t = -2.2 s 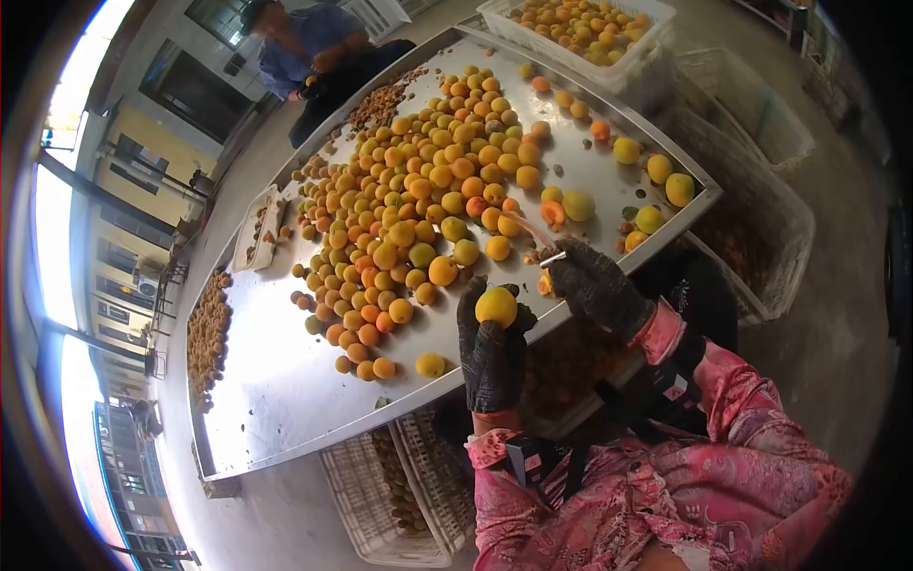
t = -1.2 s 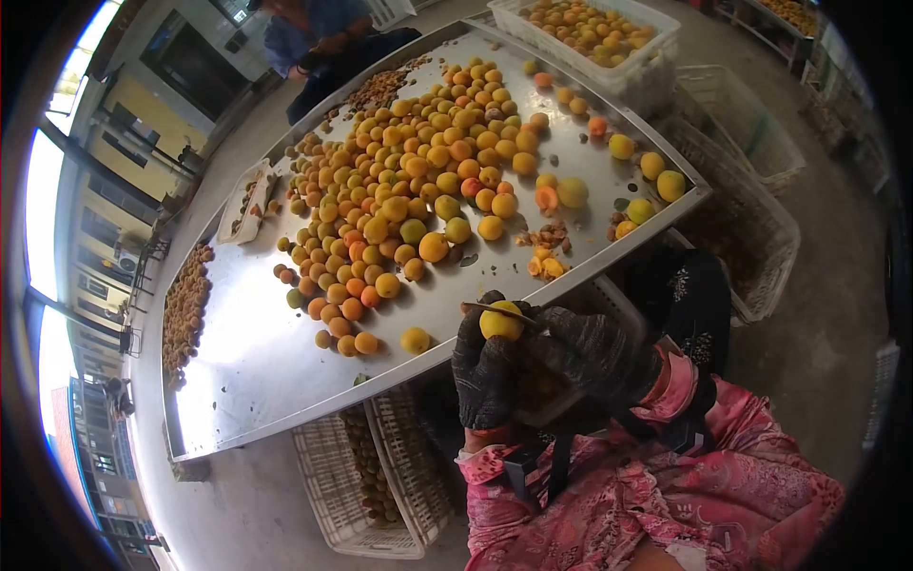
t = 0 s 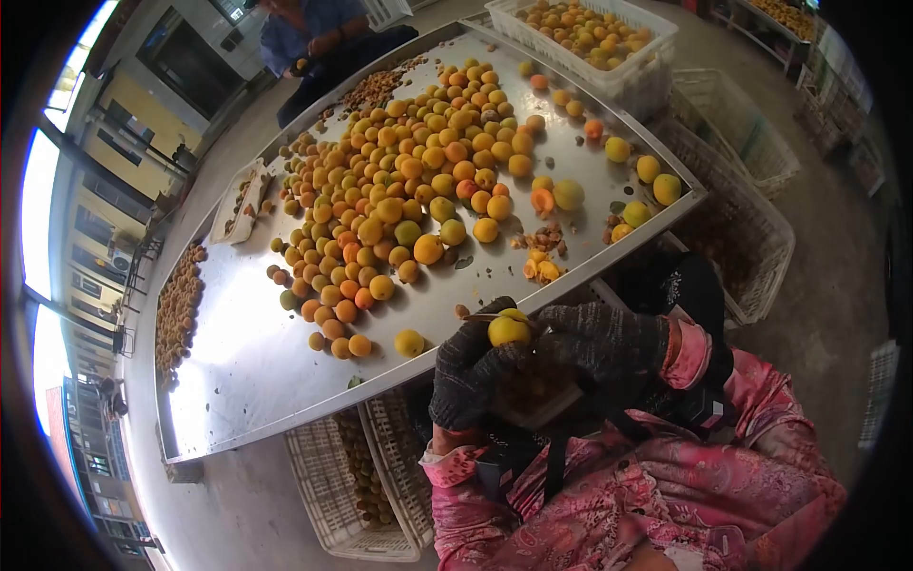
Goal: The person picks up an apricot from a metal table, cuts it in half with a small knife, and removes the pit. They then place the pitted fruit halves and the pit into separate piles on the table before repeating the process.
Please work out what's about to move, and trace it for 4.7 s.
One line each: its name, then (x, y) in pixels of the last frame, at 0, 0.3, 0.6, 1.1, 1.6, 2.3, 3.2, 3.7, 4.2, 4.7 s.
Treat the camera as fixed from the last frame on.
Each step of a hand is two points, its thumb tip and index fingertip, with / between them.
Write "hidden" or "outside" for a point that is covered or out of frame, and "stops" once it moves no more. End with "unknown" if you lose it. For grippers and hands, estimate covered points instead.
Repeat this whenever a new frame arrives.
small curved knife with red handle: (519, 320) (508, 306) (492, 298) (508, 299) (507, 290) (495, 284) (492, 285) (495, 282) (513, 297) (510, 293)
yellow apricot: (509, 328) (509, 319) (491, 309) (498, 304) (504, 301) (502, 292) (500, 292) (505, 295) (510, 305) (506, 293)
left hand: (519, 347)/(510, 312) (513, 329)/(498, 301) (506, 317)/(504, 296) (497, 308)/(498, 286) (501, 302)/(513, 289) (498, 301)/(509, 282) (484, 301)/(517, 281) (505, 302)/(513, 293) (520, 304)/(517, 296) (494, 298)/(516, 292)
right hand: (558, 360)/(531, 339) (550, 358)/(530, 336) (536, 353)/(512, 325) (549, 349)/(524, 321) (553, 341)/(530, 319) (534, 342)/(522, 316) (533, 348)/(519, 318) (540, 338)/(524, 312) (551, 347)/(528, 332) (544, 334)/(533, 310)

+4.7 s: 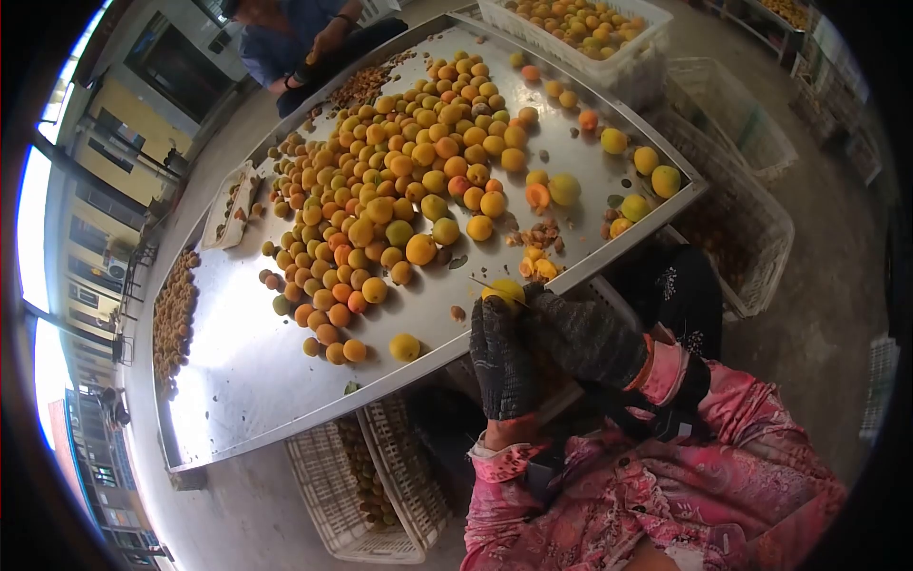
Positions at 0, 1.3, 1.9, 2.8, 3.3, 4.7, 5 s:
small curved knife with red handle: (506, 295) (497, 296) (489, 300) (509, 295) (512, 309) (500, 343) (481, 336)
yellow apricot: (502, 297) (500, 303) (499, 305) (524, 329) (534, 339) (486, 342) (489, 338)
left hand: (489, 303)/(512, 295) (500, 310)/(511, 307) (499, 310)/(507, 308) (501, 326)/(520, 315) (511, 335)/(529, 322) (477, 354)/(478, 334) (492, 340)/(492, 329)
right hand: (542, 338)/(531, 312) (529, 324)/(525, 339) (541, 351)/(520, 335) (530, 351)/(513, 293) (530, 366)/(516, 311) (538, 380)/(515, 360) (525, 374)/(506, 345)

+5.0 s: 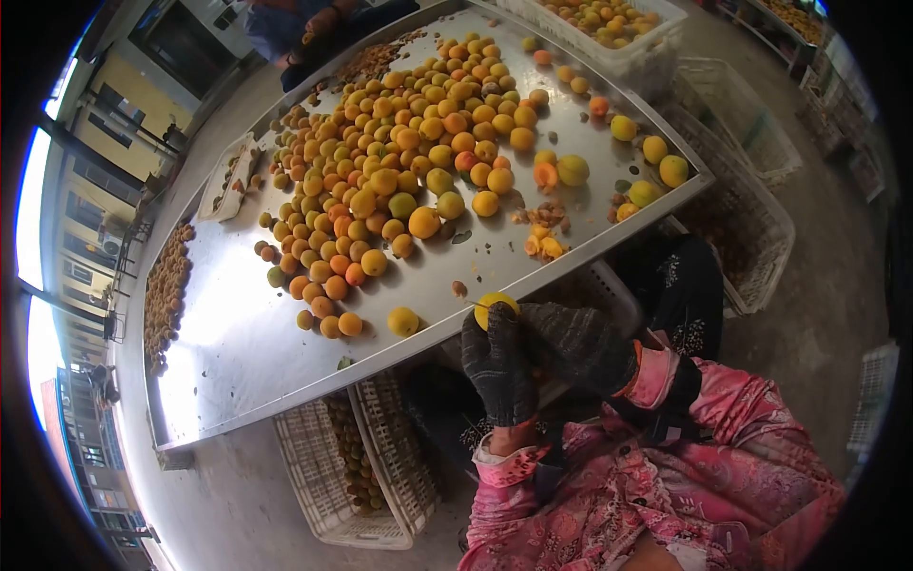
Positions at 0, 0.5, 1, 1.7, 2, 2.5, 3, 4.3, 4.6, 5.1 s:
small curved knife with red handle: (488, 308) (489, 314) (495, 308) (513, 293) (515, 297) (549, 277) (563, 269) (595, 137) (582, 113) (569, 129)
yellow apricot: (495, 311) (494, 314) (497, 309) (521, 327) (530, 328) (516, 325) (543, 305) (509, 259) (512, 239) (504, 240)
left hand: (498, 313)/(498, 303) (491, 318)/(501, 310) (492, 313)/(498, 303) (494, 320)/(519, 310) (509, 315)/(521, 304) (468, 314)/(494, 308) (495, 341)/(513, 338) (493, 247)/(509, 238) (526, 243)/(515, 221) (475, 224)/(498, 223)
right hand: (532, 350)/(514, 318) (532, 361)/(508, 338) (546, 351)/(519, 336) (535, 349)/(508, 301) (536, 357)/(516, 298) (541, 343)/(536, 306) (556, 315)/(555, 291) (559, 146)/(547, 147) (548, 117)/(535, 109) (535, 132)/(523, 127)

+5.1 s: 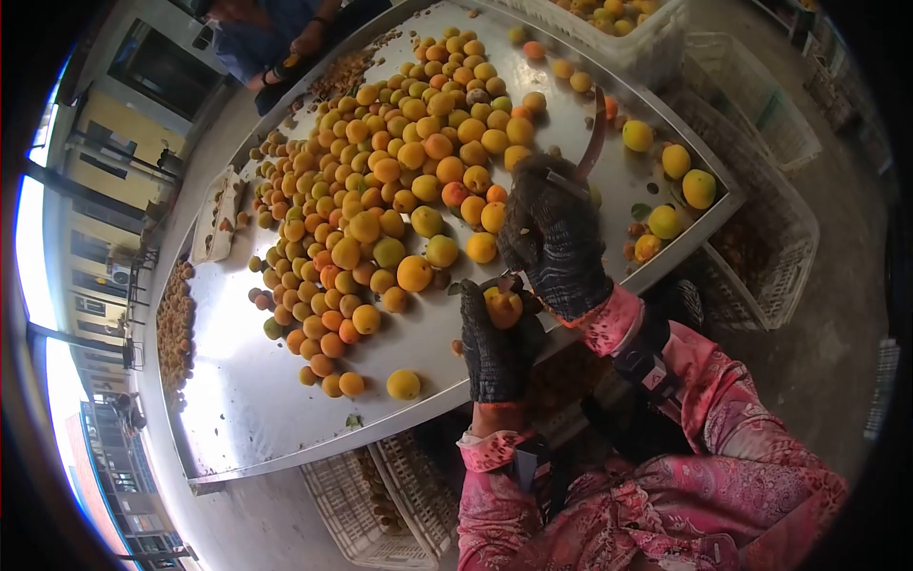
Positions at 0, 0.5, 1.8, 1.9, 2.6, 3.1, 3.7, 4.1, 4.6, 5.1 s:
small curved knife with red handle: (576, 178) (550, 164) (530, 204) (536, 172) (560, 191) (469, 285) (535, 209) (547, 213) (545, 224) (531, 257)
yellow apricot: (502, 307) (513, 305) (513, 306) (522, 305) (505, 295) (515, 317) (531, 352) hidden hidden hidden
orange-yellow apricot: (482, 247) (482, 247) (482, 247) (482, 247) (482, 247) (482, 247) (482, 247) (482, 247) (491, 244) (468, 293)
left hand: (466, 295)/(496, 283) (527, 299)/(496, 279) (531, 295)/(522, 261) (538, 298)/(517, 266) (526, 296)/(499, 272) (467, 278)/(478, 266) (534, 344)/(521, 322) (506, 349)/(495, 327) (501, 253)/(477, 229) (473, 307)/(469, 276)
right hand: (531, 190)/(514, 178) (517, 181)/(513, 175) (470, 236)/(457, 213) (506, 206)/(493, 188) (483, 245)/(473, 212) (491, 306)/(476, 270) (522, 241)/(529, 230) (546, 238)/(544, 221) (551, 244)/(545, 240) (548, 309)/(528, 284)

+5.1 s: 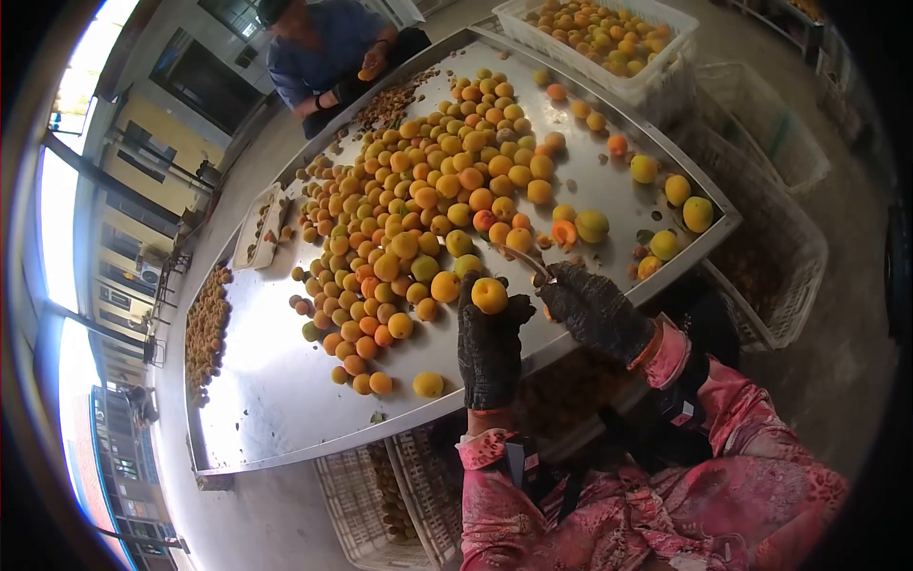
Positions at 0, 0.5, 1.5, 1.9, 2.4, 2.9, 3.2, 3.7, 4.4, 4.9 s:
small curved knife with red handle: (542, 270) (507, 345) (505, 357) (508, 349) (501, 349) (502, 355) (498, 353) (484, 345) (497, 344) (501, 347)
orange-yellow apricot: (489, 295) (487, 345) (489, 373) (491, 372) (476, 369) (490, 362) (496, 367) (492, 362) (483, 356) (492, 360)
left hand: (492, 304)/(491, 283) (502, 357)/(494, 332) (476, 382)/(509, 356) (488, 379)/(512, 355) (464, 381)/(507, 350) (487, 374)/(503, 360) (499, 378)/(510, 360) (498, 376)/(507, 360) (482, 365)/(501, 351) (474, 368)/(503, 345)
right hand: (556, 314)/(539, 291) (539, 385)/(519, 367) (538, 403)/(524, 377) (536, 407)/(520, 376) (529, 426)/(517, 374) (541, 409)/(521, 380) (541, 403)/(526, 369) (544, 405)/(521, 381) (547, 397)/(520, 372) (545, 397)/(523, 369)

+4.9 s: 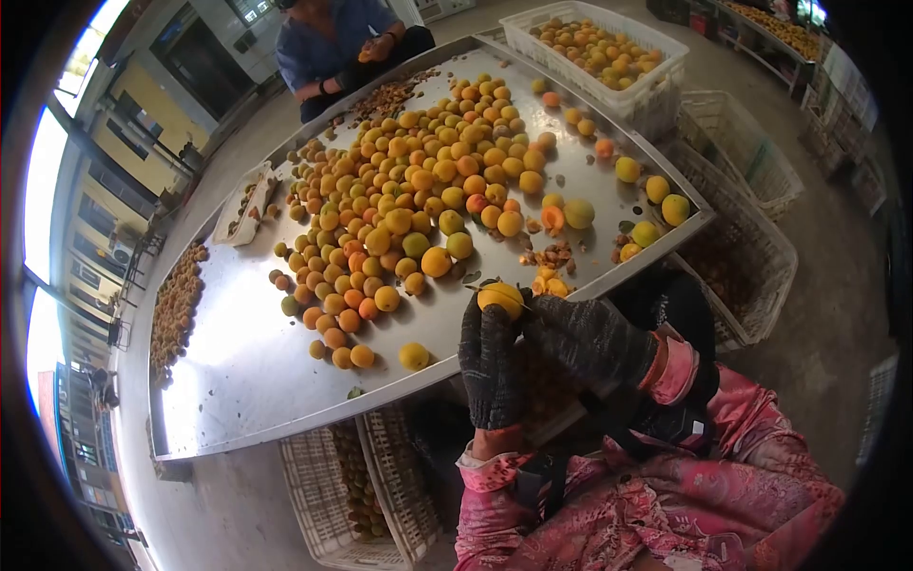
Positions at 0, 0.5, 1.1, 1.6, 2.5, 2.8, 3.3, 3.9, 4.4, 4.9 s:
small curved knife with red handle: (504, 297) (500, 304) (572, 280) (540, 310) (618, 220) (618, 226) (598, 200) (538, 185) (494, 249) (536, 242)
orange-yellow apricot: (499, 301) (510, 309) (507, 325) (530, 342) (522, 330) (528, 324) (525, 297) (502, 266) (490, 269) (496, 274)
left hand: (481, 309)/(506, 294) (515, 308)/(517, 304) (485, 314)/(516, 313) (490, 328)/(508, 322) (483, 320)/(524, 310) (493, 315)/(533, 316) (500, 285)/(529, 292) (491, 255)/(504, 251) (474, 261)/(497, 252) (502, 275)/(502, 268)
right hand: (545, 348)/(524, 318) (553, 352)/(526, 335) (562, 336)/(549, 295) (535, 354)/(533, 312) (581, 233)/(569, 213) (575, 232)/(566, 214) (568, 200)/(568, 193) (502, 198)/(498, 183) (503, 269)/(494, 247) (526, 255)/(525, 232)

